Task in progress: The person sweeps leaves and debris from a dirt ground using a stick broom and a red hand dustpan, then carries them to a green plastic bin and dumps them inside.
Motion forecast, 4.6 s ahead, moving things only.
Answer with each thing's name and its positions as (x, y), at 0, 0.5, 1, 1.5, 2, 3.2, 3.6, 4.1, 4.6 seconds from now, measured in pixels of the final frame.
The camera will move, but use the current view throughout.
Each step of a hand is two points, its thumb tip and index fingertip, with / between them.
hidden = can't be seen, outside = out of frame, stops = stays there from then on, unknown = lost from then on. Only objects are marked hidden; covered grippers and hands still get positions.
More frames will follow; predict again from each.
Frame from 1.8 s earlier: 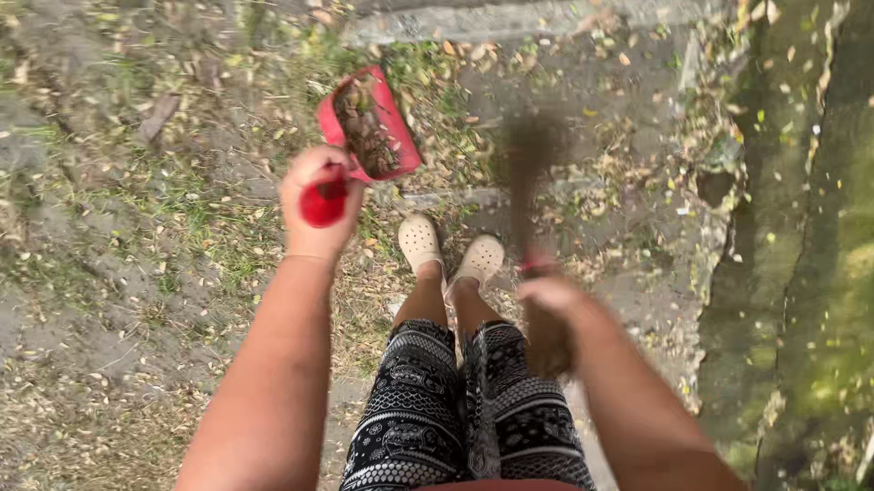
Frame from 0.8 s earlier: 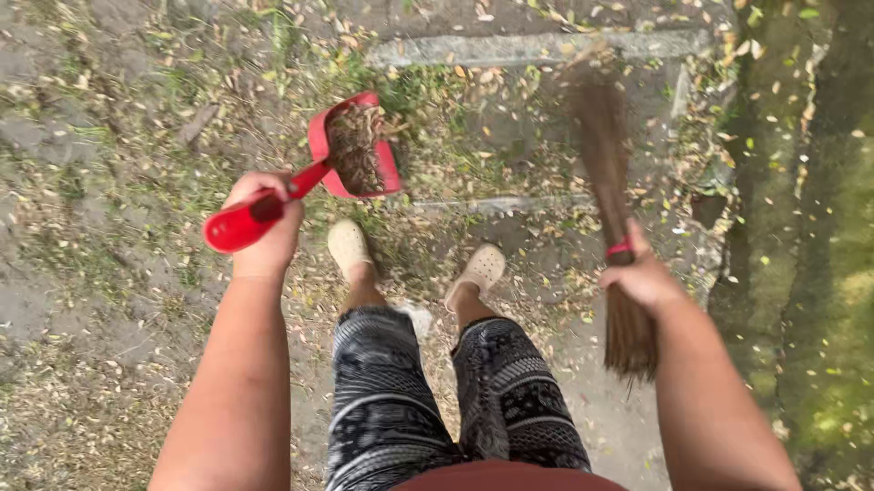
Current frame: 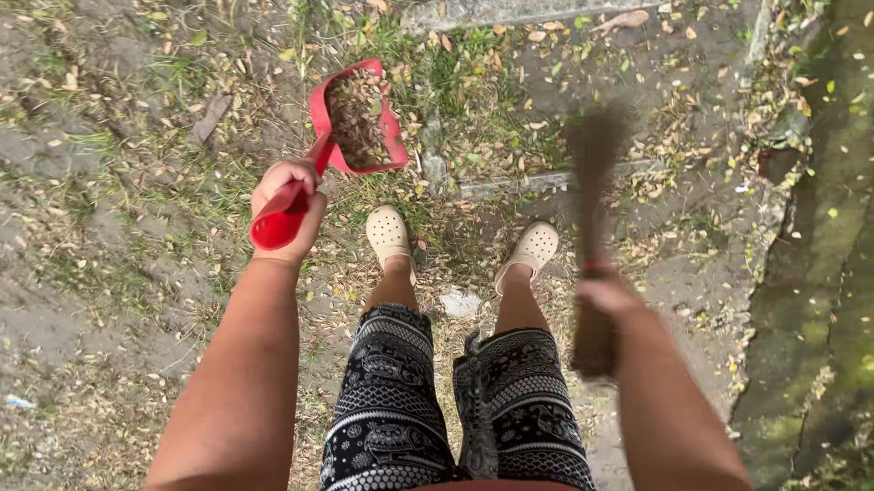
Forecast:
red long-handled dustpan: (351, 125) (338, 134) (346, 134) (357, 132) (335, 134) (168, 127) (141, 138) (217, 169) (256, 181)
brown stick broom with red band: (594, 243) (562, 271) (643, 265) (567, 300) (556, 264) (341, 206) (408, 357) (389, 385) (396, 397)
pile of dry leaves and debris: (358, 120) (343, 129) (352, 128) (364, 126) (343, 128) (172, 120) (147, 132) (227, 164) (266, 179)
left hand: (319, 195)/(310, 190) (312, 198)/(304, 191) (318, 194)/(308, 189) (329, 195)/(321, 192) (322, 198)/(313, 194) (173, 183)/(167, 177) (119, 195)/(107, 189) (181, 209)/(174, 203) (200, 221)/(191, 215)
right hand: (569, 300)/(578, 260) (528, 318)/(548, 262) (611, 312)/(620, 290) (544, 364)/(555, 318) (543, 336)/(569, 269) (359, 273)/(362, 206) (362, 399)/(399, 363) (348, 432)/(364, 410) (348, 452)/(384, 417)

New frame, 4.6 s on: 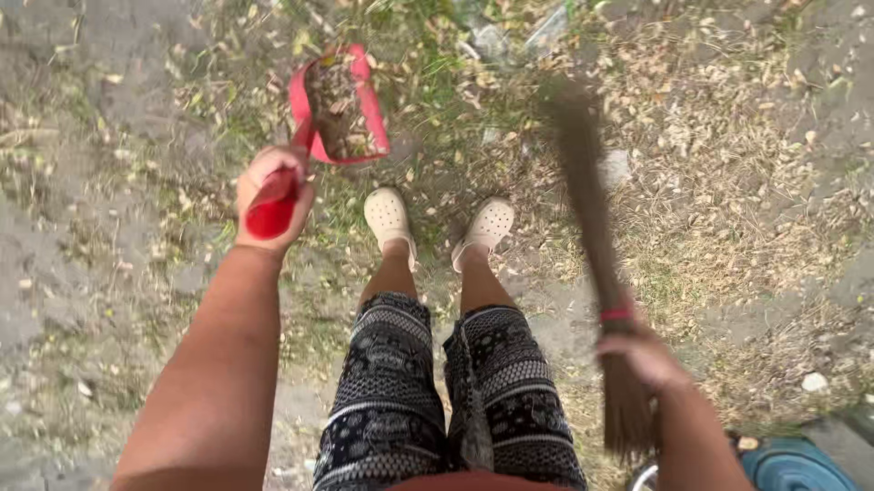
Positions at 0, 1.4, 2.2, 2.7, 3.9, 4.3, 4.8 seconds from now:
red long-handled dustpan: (332, 115) (731, 137) (748, 134) (722, 160) (732, 214) (624, 262) (537, 271)
brown stick broom with red band: (608, 273) (738, 216) (695, 283) (655, 325) (705, 384) (689, 365) (636, 381)
pile of dry leaves and debris: (339, 106) (738, 129) (776, 121) (742, 149) (743, 212) (634, 260) (545, 268)
left hand: (314, 191)/(302, 184) (706, 186)/(719, 180) (712, 189)/(725, 182) (698, 232)/(707, 223) (663, 263)/(675, 264) (564, 303)/(572, 305) (504, 310)/(507, 311)
right hand: (597, 349)/(608, 303) (707, 263)/(710, 228) (708, 365)/(719, 292) (675, 414)/(675, 344) (685, 437)/(693, 386) (657, 393)/(665, 370) (606, 428)/(625, 371)

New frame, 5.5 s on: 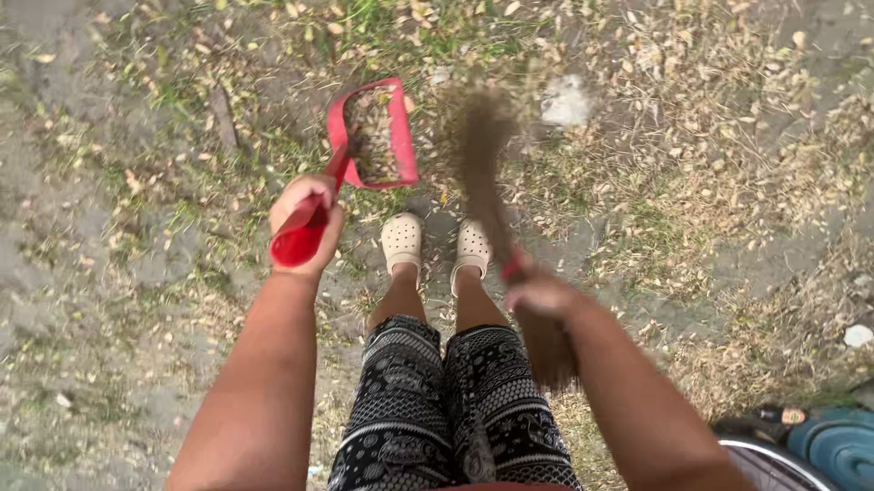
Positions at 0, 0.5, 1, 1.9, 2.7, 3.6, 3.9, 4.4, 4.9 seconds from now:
red long-handled dustpan: (365, 142) (333, 155) (258, 177) (206, 220) outside outside hidden hidden hidden
brown stick broom with red band: (503, 239) (498, 220) (469, 203) (434, 119) (119, 295) hidden hidden hidden hidden
pile of dry leaves and debris: (371, 135) (338, 146) (261, 172) (207, 217) outside outside hidden hidden hidden
left hand: (332, 210)/(322, 208) (309, 221)/(298, 221) (262, 249)/(250, 253) (214, 283)/(196, 292) outside outside outside unknown
right hand: (518, 304)/(529, 244) (505, 275)/(512, 230) (483, 265)/(483, 221) (448, 197)/(445, 151) (189, 436)/(173, 236) unknown

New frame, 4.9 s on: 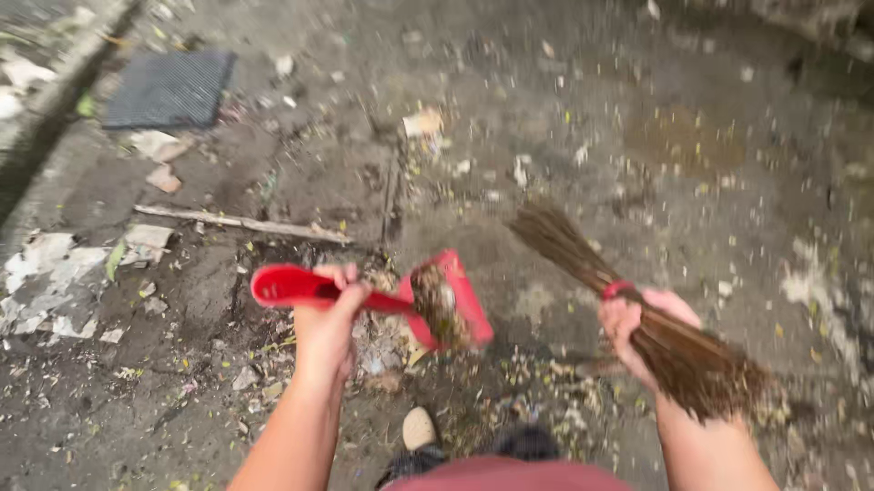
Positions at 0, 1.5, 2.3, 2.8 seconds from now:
red long-handled dustpan: (430, 303) outside outside outside
brown stick broom with red band: (624, 297) outside outside outside
pile of dry leaves and debris: (440, 306) outside outside outside
left hand: (366, 292)/(342, 287) outside outside outside
right hand: (651, 294)/(615, 297) outside outside outside

